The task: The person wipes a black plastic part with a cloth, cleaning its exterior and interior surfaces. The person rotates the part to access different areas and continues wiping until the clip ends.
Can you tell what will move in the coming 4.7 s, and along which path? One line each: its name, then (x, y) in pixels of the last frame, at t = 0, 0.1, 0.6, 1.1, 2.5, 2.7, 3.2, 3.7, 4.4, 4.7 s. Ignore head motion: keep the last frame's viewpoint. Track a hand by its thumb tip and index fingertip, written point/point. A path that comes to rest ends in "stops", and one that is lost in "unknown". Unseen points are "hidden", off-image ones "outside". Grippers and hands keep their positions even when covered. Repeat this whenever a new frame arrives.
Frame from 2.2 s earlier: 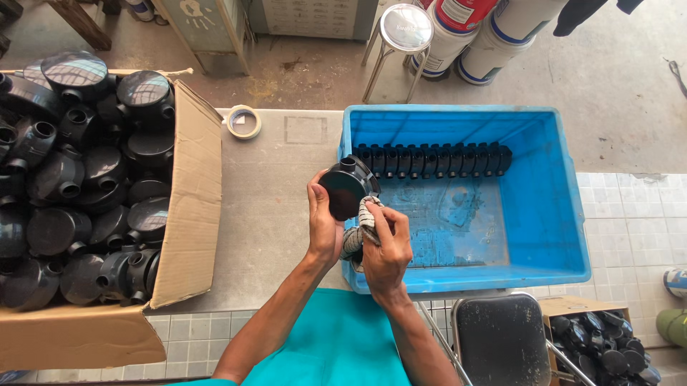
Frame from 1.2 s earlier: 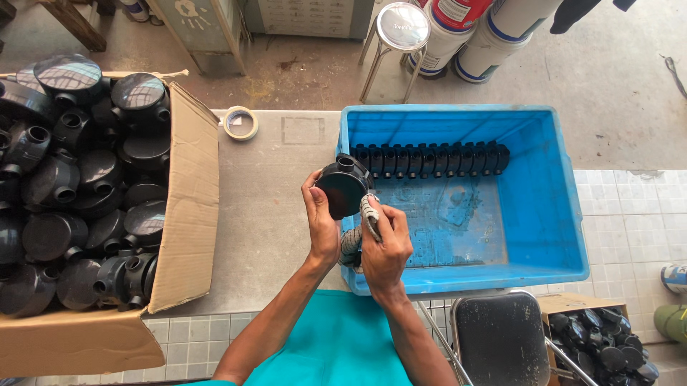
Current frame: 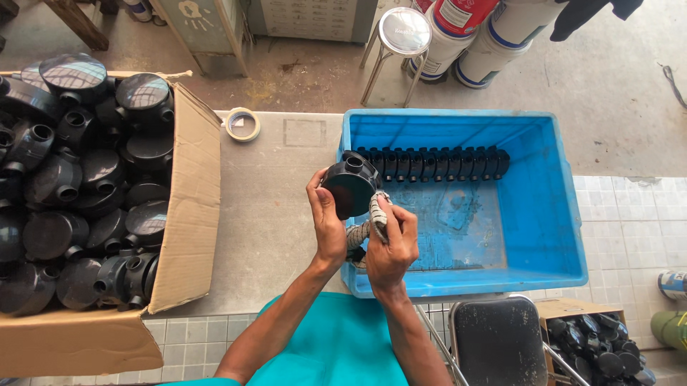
round black plastic junction box with lid: (350, 186) (348, 186) (353, 185) (358, 191) (351, 214) (353, 216) (351, 217) stops
checkered cloth: (370, 223) (369, 223) (366, 229) (376, 227) (376, 240) (375, 233) (369, 232) (367, 238) stops
left hand: (317, 195)/(328, 175) (316, 194)/(327, 175) (323, 183)/(346, 177) (337, 192)/(360, 191) (326, 193)/(342, 194) (330, 195)/(346, 196) (329, 197)/(344, 199) (329, 196)/(344, 197) stops
right hand: (376, 214)/(380, 203) (375, 217)/(377, 206) (367, 221)/(369, 210) (363, 215)/(366, 218) (380, 230)/(371, 223) (379, 224)/(365, 214) (380, 225)/(361, 213) (382, 233)/(356, 225) (387, 235)/(364, 229) (377, 234)/(357, 226)

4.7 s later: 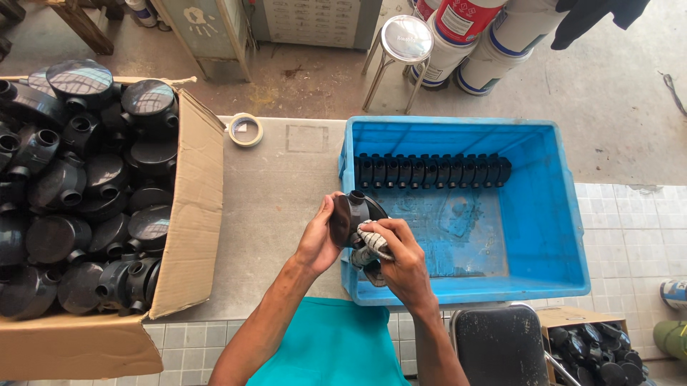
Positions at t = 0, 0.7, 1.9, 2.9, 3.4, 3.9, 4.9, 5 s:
checkered cloth: (371, 246) (376, 250) (385, 247) (383, 249) (376, 244) (377, 255) (357, 254) (344, 259)
right hand: (380, 241)/(360, 232) (393, 247)/(363, 242) (395, 239)/(379, 226) (384, 230)/(384, 228) (388, 241)/(374, 224) (384, 243)/(372, 230) (358, 248)/(356, 239) (343, 257)/(338, 248)

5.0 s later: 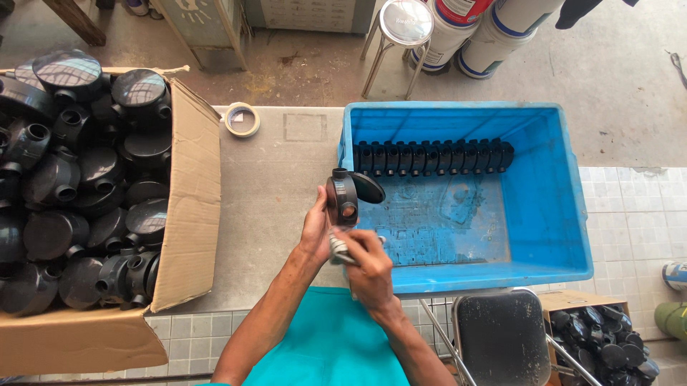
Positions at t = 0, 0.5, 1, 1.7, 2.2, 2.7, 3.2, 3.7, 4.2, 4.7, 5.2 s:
round black plastic junction box with lid: (343, 199) (342, 203) (336, 195) (345, 204) (340, 199) (335, 194) (335, 196) (329, 191) (331, 194) (333, 194) (338, 192)
checkered cloth: (343, 250) (372, 240) (359, 243) (370, 227) (364, 236) (345, 235) (355, 235) (343, 227) (365, 227) (357, 220) (361, 226)
left hand: (327, 198)/(345, 197) (306, 190)/(326, 187) (299, 190)/(316, 183) (313, 190)/(330, 187) (314, 191)/(331, 188) (307, 194)/(325, 186) (298, 191)/(314, 185) (289, 193)/(305, 183) (300, 189)/(316, 185) (309, 192)/(328, 191) (308, 189)/(322, 184)
right hand: (343, 248)/(337, 239) (389, 230)/(365, 219) (373, 237)/(355, 235) (373, 226)/(365, 222) (364, 226)/(359, 221) (346, 234)/(348, 223) (356, 223)/(364, 218) (346, 228)/(349, 214) (366, 215)/(365, 207) (353, 224)/(349, 216) (365, 214)/(371, 212)

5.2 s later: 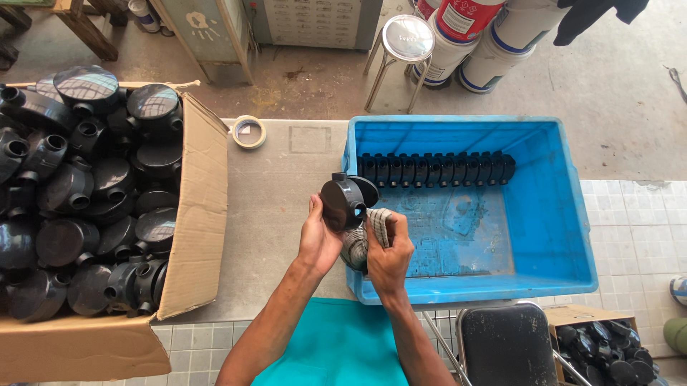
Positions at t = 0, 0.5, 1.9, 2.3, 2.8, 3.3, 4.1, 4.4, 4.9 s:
round black plastic junction box with lid: (343, 202) (344, 200) (351, 232) (351, 232) (344, 222) (343, 220) (343, 226) stops
checkered cloth: (366, 235) (356, 236) (374, 258) (370, 244) (362, 253) (362, 240) (361, 252) (352, 256) (370, 247)
left hand: (314, 199)/(328, 193) (313, 201)/(324, 198) (357, 275)/(352, 208) (359, 272)/(353, 210) (355, 257)/(339, 199) (357, 257)/(339, 199) (355, 261)/(338, 206) stops
right hand: (370, 224)/(376, 221) (351, 233)/(356, 238) (364, 236)/(367, 236) (370, 233)/(366, 222) (371, 259)/(352, 246) (362, 255)/(344, 245) (373, 251)/(361, 242) (371, 262)/(351, 250) (368, 241)/(363, 232)

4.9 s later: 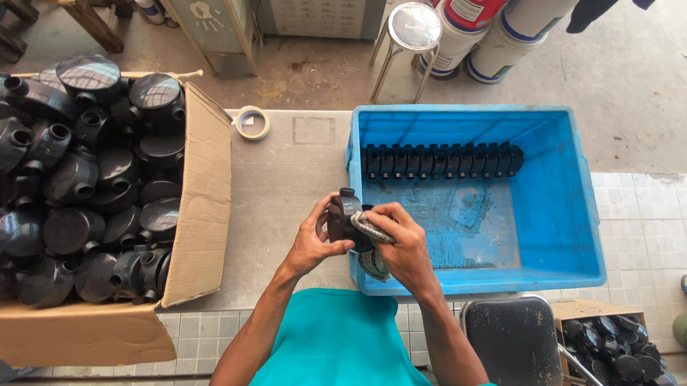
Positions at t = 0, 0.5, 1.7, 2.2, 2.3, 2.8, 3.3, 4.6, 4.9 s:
round black plastic junction box with lid: (347, 219) (349, 214) (355, 212) (353, 218) (352, 219) (353, 217) (346, 197) (356, 208) (352, 201)
checkered cloth: (371, 238) (375, 247) (375, 243) (376, 244) (376, 244) (378, 221) (365, 234) (369, 209) (383, 244)
left hand: (356, 253)/(339, 201) (357, 251)/(341, 197) (367, 265)/(331, 186) (369, 265)/(342, 184) (369, 268)/(342, 187) (368, 261)/(346, 185) (363, 240)/(335, 170) (369, 250)/(348, 178) (364, 246)/(342, 175)
right hand: (370, 232)/(364, 223) (378, 234)/(375, 227) (368, 234)/(377, 219) (367, 232)/(374, 220) (367, 231)/(373, 221) (369, 213)/(376, 202) (366, 232)/(358, 223) (376, 224)/(363, 213) (387, 238)/(381, 225)

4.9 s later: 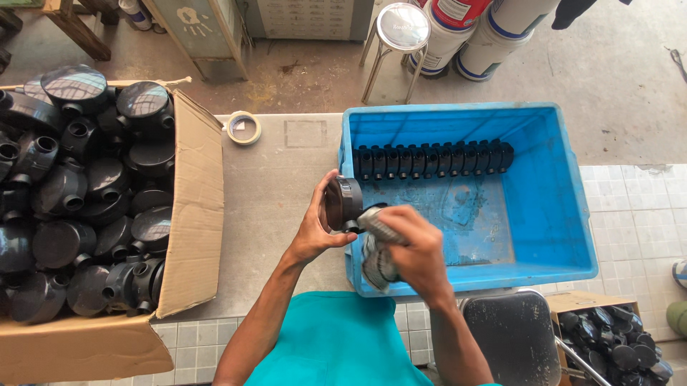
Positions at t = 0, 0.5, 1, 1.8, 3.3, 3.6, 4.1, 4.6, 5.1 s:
round black plastic junction box with lid: (345, 203) (341, 200) (353, 222) (346, 203) (349, 202) (344, 200) (347, 202) (345, 196) (344, 187)
checkered cloth: (377, 244) (362, 211) (382, 221) (379, 240) (377, 227) (367, 232) (374, 225) (386, 231) (364, 220)
left hand: (358, 247)/(333, 177) (359, 242)/(333, 175) (356, 278)/(351, 188) (359, 245)/(337, 177) (369, 241)/(346, 185) (359, 237)/(340, 185) (353, 237)/(338, 186) (357, 228)/(335, 183) (366, 215)/(320, 172)
right hand: (380, 238)/(373, 226) (356, 230)/(354, 218) (366, 202)/(366, 199) (380, 235)/(381, 224) (377, 219)/(368, 211) (368, 225)/(367, 224) (371, 214)/(370, 204) (380, 219)/(382, 217) (361, 208)/(368, 204)

